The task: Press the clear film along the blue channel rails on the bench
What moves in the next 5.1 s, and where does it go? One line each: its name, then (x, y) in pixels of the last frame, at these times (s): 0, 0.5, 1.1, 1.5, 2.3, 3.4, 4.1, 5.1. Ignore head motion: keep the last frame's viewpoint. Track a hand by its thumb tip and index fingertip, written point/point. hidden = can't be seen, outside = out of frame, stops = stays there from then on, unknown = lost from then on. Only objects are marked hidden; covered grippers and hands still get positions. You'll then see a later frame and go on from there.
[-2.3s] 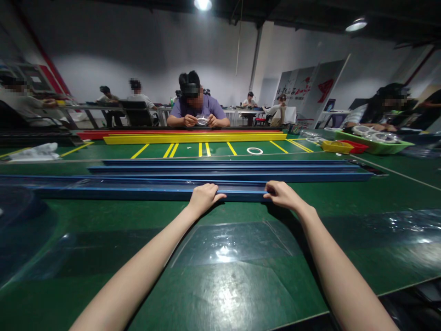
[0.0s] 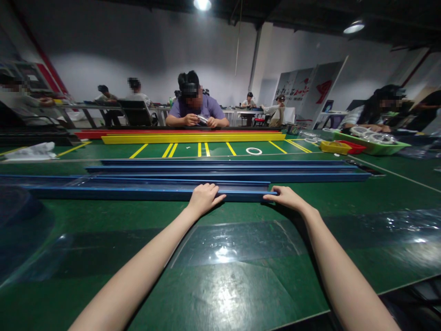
long blue channel rail lined with clear film: (127, 189) (126, 189) (124, 188) (124, 190) (148, 188) stops
right hand: (264, 197)/(272, 199) (263, 196)/(269, 195) (232, 183)/(236, 188) (231, 181)/(234, 187) (255, 181)/(258, 188) (254, 182)/(256, 190) stops

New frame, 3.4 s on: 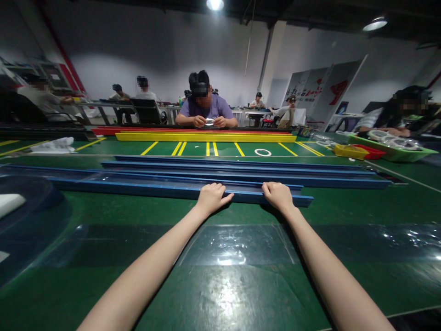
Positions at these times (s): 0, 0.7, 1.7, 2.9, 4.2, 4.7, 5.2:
long blue channel rail lined with clear film: (159, 187) (159, 186) (159, 186) (157, 187) (161, 187) (178, 189) (182, 190)
right hand: (263, 185)/(265, 193) (263, 185)/(264, 194) (262, 185)/(264, 194) (240, 190)/(235, 189) (249, 184)/(251, 190) (269, 184)/(271, 192) (276, 185)/(279, 194)

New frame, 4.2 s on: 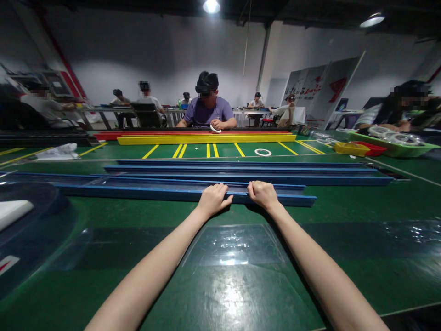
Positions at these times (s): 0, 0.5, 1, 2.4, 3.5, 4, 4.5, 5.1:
long blue channel rail lined with clear film: (163, 189) (179, 191) (184, 192) (184, 193) (183, 193) (184, 192) (185, 192) (198, 193)
right hand: (250, 184)/(252, 191) (270, 184)/(272, 192) (277, 185)/(280, 194) (271, 185)/(274, 193) (258, 186)/(260, 191) (247, 185)/(250, 192) (250, 185)/(252, 192) (268, 186)/(271, 193)

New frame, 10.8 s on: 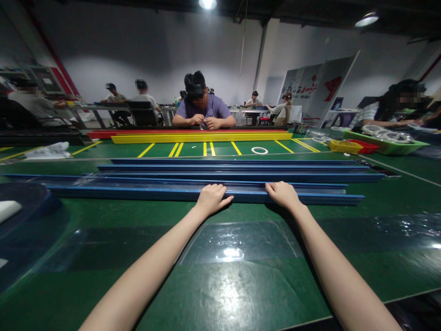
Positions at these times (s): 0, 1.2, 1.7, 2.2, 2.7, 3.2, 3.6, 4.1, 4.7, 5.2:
long blue channel rail lined with clear film: (197, 192) (197, 192) (197, 192) (197, 192) (196, 192) (199, 191) (205, 191) (217, 192) stops
right hand: (267, 184)/(269, 194) (266, 185)/(269, 194) (266, 184)/(269, 194) (260, 184)/(264, 192) (242, 181)/(245, 190) (239, 183)/(243, 190) (250, 183)/(254, 191) (270, 184)/(273, 193) (267, 185)/(270, 193) (267, 185)/(269, 194)

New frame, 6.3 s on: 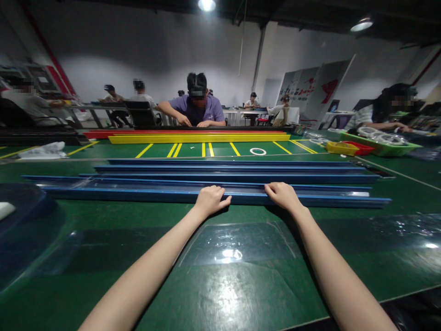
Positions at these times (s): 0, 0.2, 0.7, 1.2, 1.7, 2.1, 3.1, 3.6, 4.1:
long blue channel rail lined with clear film: (214, 193) (214, 193) (214, 193) (215, 193) (214, 193) (214, 193) (220, 193) (232, 194) (232, 194)
right hand: (266, 186)/(268, 196) (265, 186)/(268, 195) (266, 186)/(269, 195) (265, 186)/(268, 195) (263, 185)/(266, 192) (246, 184)/(249, 191) (255, 183)/(257, 192) (270, 184)/(271, 192) (266, 184)/(269, 194)

